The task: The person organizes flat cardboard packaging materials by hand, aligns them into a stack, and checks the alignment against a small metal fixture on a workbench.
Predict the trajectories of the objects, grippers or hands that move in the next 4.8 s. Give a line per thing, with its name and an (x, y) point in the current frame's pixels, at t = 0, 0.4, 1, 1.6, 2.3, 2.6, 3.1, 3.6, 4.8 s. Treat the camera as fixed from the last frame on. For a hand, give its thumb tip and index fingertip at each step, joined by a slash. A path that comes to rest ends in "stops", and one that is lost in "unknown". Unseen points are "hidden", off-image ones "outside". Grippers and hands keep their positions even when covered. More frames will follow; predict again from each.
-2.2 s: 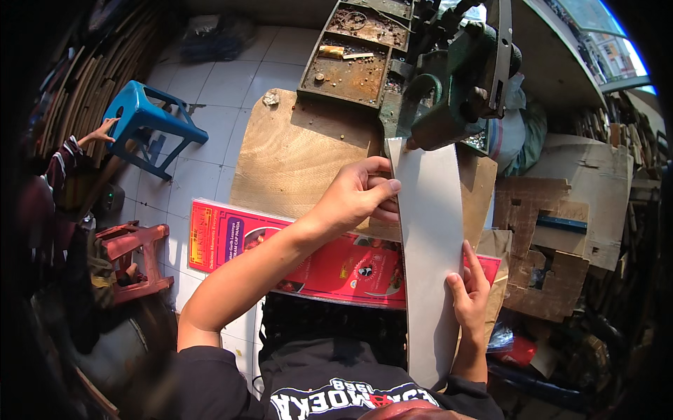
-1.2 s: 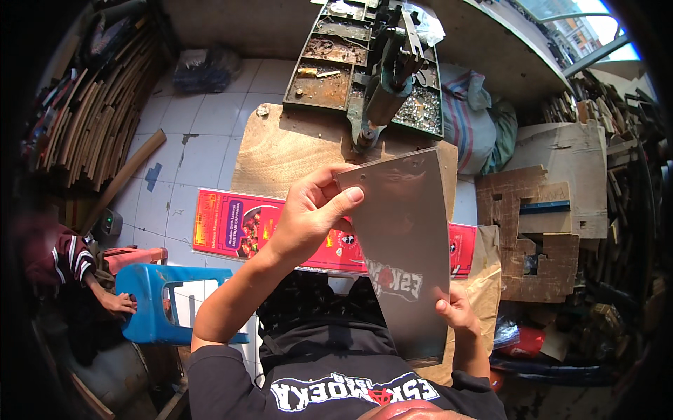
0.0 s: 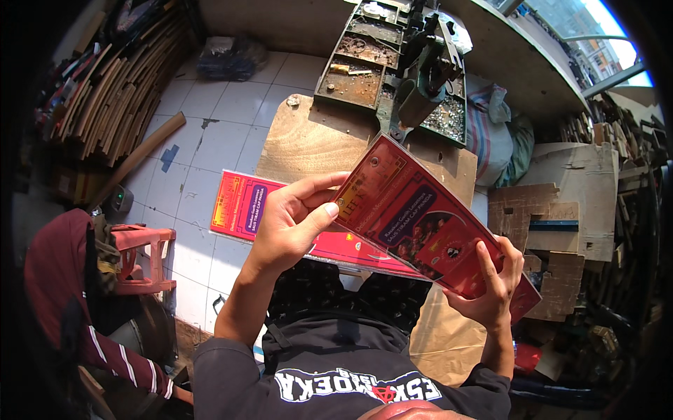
red printed cardboard strip with grey back: (436, 233) (438, 228) (436, 225) (435, 224) (436, 222) (435, 222) (430, 226) (429, 228) (421, 232)
left hand: (337, 207)/(348, 174) (335, 202)/(346, 169) (334, 199)/(347, 166) (333, 198)/(344, 168) (335, 189)/(332, 176) (333, 187)/(329, 176) (327, 184)/(324, 175) (326, 187)/(323, 181) (326, 179)/(325, 164)
right hand: (453, 287)/(479, 242) (454, 286)/(481, 238) (453, 284)/(481, 237) (452, 281)/(479, 237) (451, 278)/(481, 236) (450, 280)/(482, 238) (445, 285)/(472, 246) (444, 286)/(471, 246) (438, 286)/(466, 251)

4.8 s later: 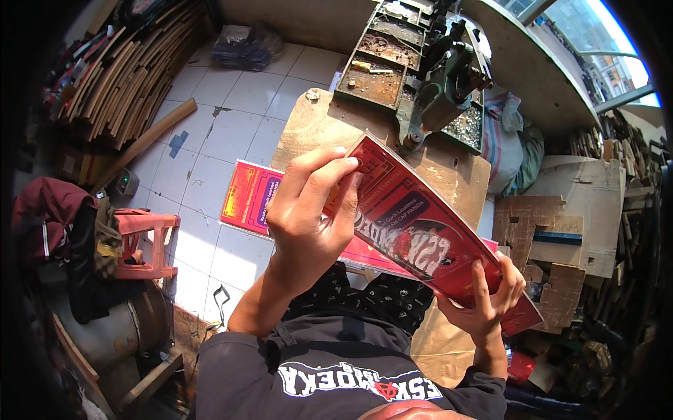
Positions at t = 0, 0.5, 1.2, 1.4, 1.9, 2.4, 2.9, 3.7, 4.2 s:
red printed cardboard strip with grey back: (433, 236) (433, 237) (433, 240) (433, 241) (431, 241) (420, 194) (385, 181) stops
left hand: (351, 177)/(352, 162) (347, 176)/(347, 166) (340, 178)/(339, 168) (338, 179)/(335, 171) (298, 158)/(293, 159) (287, 201)/(287, 191) (246, 202)/(242, 191) (231, 190)/(217, 176) (255, 190)/(237, 171)
right hand: (447, 291)/(479, 258) (450, 287)/(475, 261) (453, 286)/(476, 262) (455, 285)/(472, 263) (448, 287)/(472, 257) (423, 229)/(425, 176) (450, 217)/(465, 190) (495, 256)/(507, 248) (454, 124)/(457, 119)

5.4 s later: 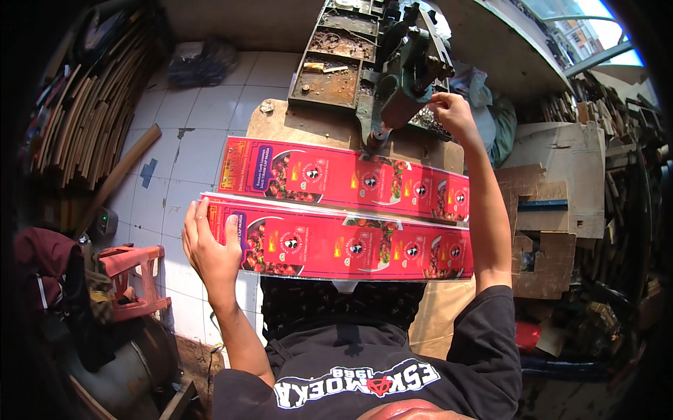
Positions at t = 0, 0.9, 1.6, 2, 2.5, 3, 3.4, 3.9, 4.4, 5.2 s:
red printed cardboard strip with grey back: (347, 247) (347, 247) (347, 247) (347, 245) (353, 248) (343, 264) (381, 258) (404, 237) (408, 235) (409, 226)
right hand: (429, 105)/(426, 103) (384, 131)/(385, 123) (464, 203)/(474, 182) (467, 246)/(480, 238) (498, 255)/(505, 244) (539, 289)/(532, 266) (432, 299)/(435, 264) (440, 276)/(448, 250) (446, 273)/(453, 245) (446, 262)/(450, 236)

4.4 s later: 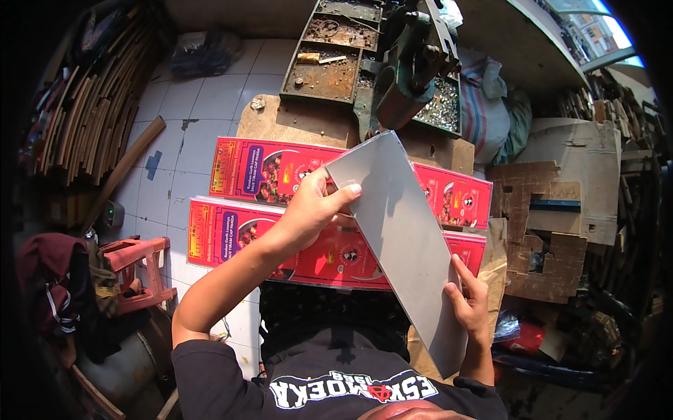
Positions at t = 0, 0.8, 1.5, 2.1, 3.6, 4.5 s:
red printed cardboard strip with grey back: (408, 244) (409, 234) (410, 235) (409, 239) (354, 252) (353, 247)
left hand: (358, 184)/(360, 176) (354, 164)/(360, 161) (354, 165)/(362, 173) (356, 164)/(362, 177) (292, 185)/(306, 171) (294, 184)/(307, 172)
right hand: (447, 284)/(457, 254) (448, 271)/(455, 244) (449, 270)/(454, 243) (448, 267)/(453, 240) (435, 102)/(433, 101) (383, 133)/(380, 121)

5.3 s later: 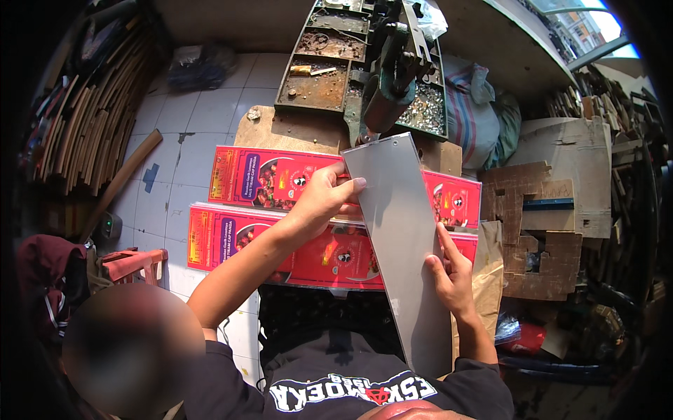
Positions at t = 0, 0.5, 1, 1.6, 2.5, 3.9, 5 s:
red printed cardboard strip with grey back: (405, 247) (412, 236) (412, 234) (414, 233) (412, 237) (405, 223) (412, 234)
left hand: (367, 178)/(369, 170) (370, 180)/(355, 146) stops
right hand: (428, 257)/(439, 226) (433, 246)/(444, 214) (433, 241)/(443, 211) (434, 242)/(443, 211) (431, 239)/(440, 209) (449, 342)/(419, 280) (446, 286)/(455, 261)

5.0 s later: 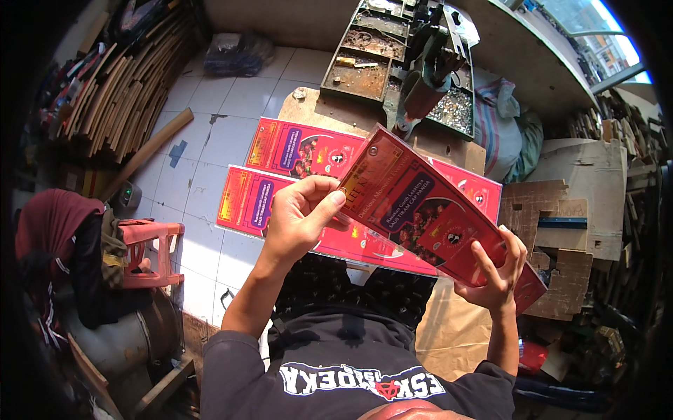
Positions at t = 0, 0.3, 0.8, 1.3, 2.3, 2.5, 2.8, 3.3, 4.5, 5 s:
red printed cardboard strip with grey back: (436, 218) (433, 221) (414, 233) (393, 233) (386, 172) stops
red printed cardboard strip with grey back: (352, 239) (352, 239) (352, 239) (352, 239) (363, 231) (365, 232) (370, 239) (361, 226) (356, 223) (354, 219)
left hand: (340, 194)/(345, 188) (335, 194)/(337, 193) (318, 189)/(319, 172) (278, 193)/(274, 190) (227, 205)/(217, 192) (221, 204)/(213, 189) (209, 201)/(205, 184) (195, 199)/(222, 143) (287, 171)/(275, 140) (288, 169)/(276, 140)
right hand: (464, 273)/(475, 244) (461, 272)/(468, 242) (445, 275)/(450, 245) (429, 270)/(419, 240) (476, 251)/(497, 245) (483, 252)/(497, 246) (504, 261)/(511, 251) (547, 304)/(531, 298) (456, 105)/(454, 102) (412, 127)/(410, 115)

